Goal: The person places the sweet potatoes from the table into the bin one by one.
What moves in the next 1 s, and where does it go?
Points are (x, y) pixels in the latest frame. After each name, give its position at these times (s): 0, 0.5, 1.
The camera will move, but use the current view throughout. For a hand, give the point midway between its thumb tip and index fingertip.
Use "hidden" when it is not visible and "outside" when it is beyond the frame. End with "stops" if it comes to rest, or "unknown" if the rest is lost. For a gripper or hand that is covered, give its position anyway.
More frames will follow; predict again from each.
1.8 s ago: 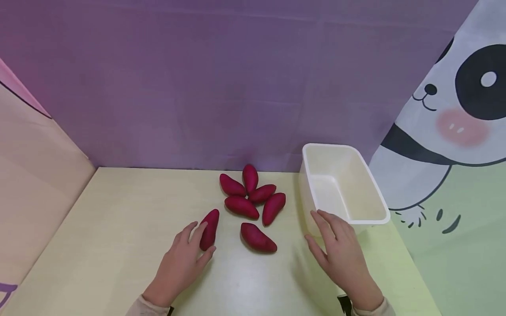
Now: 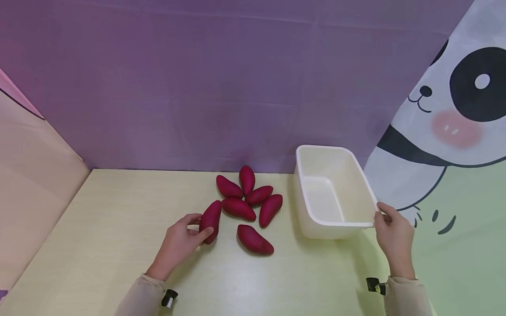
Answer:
red sweet potato: (210, 221) (243, 184) (292, 163)
left hand: (203, 220) (234, 186) (281, 163)

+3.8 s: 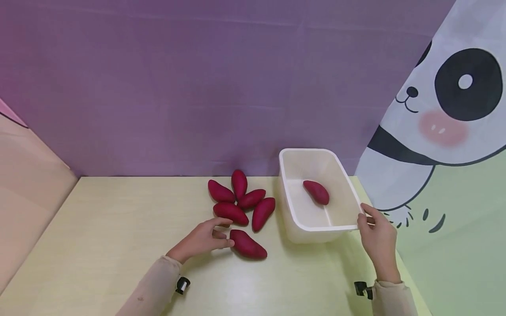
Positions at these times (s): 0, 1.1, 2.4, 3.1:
red sweet potato: (247, 246) (247, 245) (281, 159) (326, 157)
left hand: (228, 230) (229, 233) (262, 156) (310, 152)

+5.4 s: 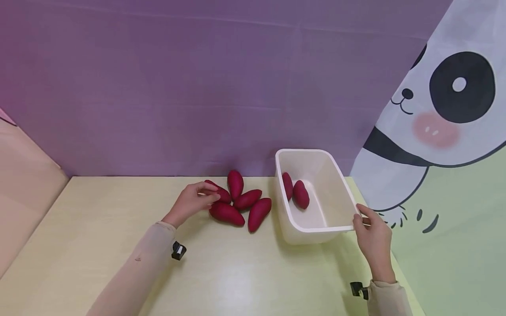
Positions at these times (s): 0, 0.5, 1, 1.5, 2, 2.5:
red sweet potato: (227, 213) (227, 213) (229, 215) (230, 215) (238, 191) (268, 157)
left hand: (213, 193) (207, 206) (213, 208) (212, 208) (217, 187) (246, 155)

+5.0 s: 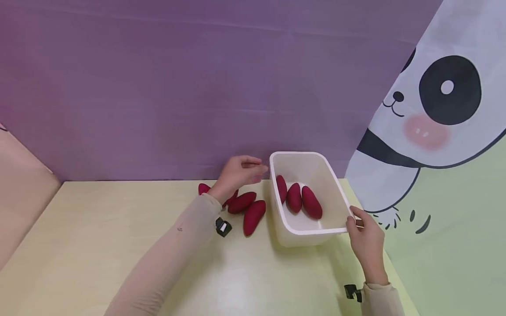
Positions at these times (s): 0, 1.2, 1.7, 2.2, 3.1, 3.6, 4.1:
red sweet potato: (206, 190) (206, 190) (209, 198) (209, 201) (225, 185) (263, 169) (302, 162)
left hand: (257, 166) (190, 189) (199, 185) (198, 189) (211, 174) (244, 159) (283, 151)

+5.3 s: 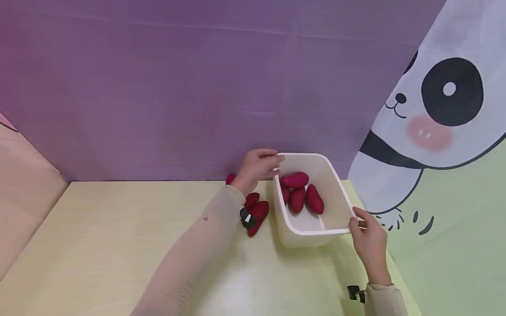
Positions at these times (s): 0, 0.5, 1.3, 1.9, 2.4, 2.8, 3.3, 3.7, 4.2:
red sweet potato: (259, 217) (259, 217) (259, 217) (258, 215) (256, 216) (250, 212) (248, 196) (260, 176) (294, 154)

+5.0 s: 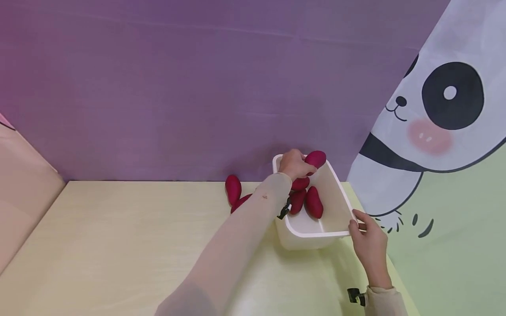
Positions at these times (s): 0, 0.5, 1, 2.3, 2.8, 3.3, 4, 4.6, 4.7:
red sweet potato: (314, 162) (308, 193) stops
red sweet potato: (241, 202) (241, 202) (241, 202) (241, 202) (244, 204) (244, 203) (243, 199) (248, 182) (250, 179)
left hand: (303, 168) (302, 168) (287, 164) (232, 205) (233, 207) (234, 206) (232, 202) (236, 185) (239, 182)

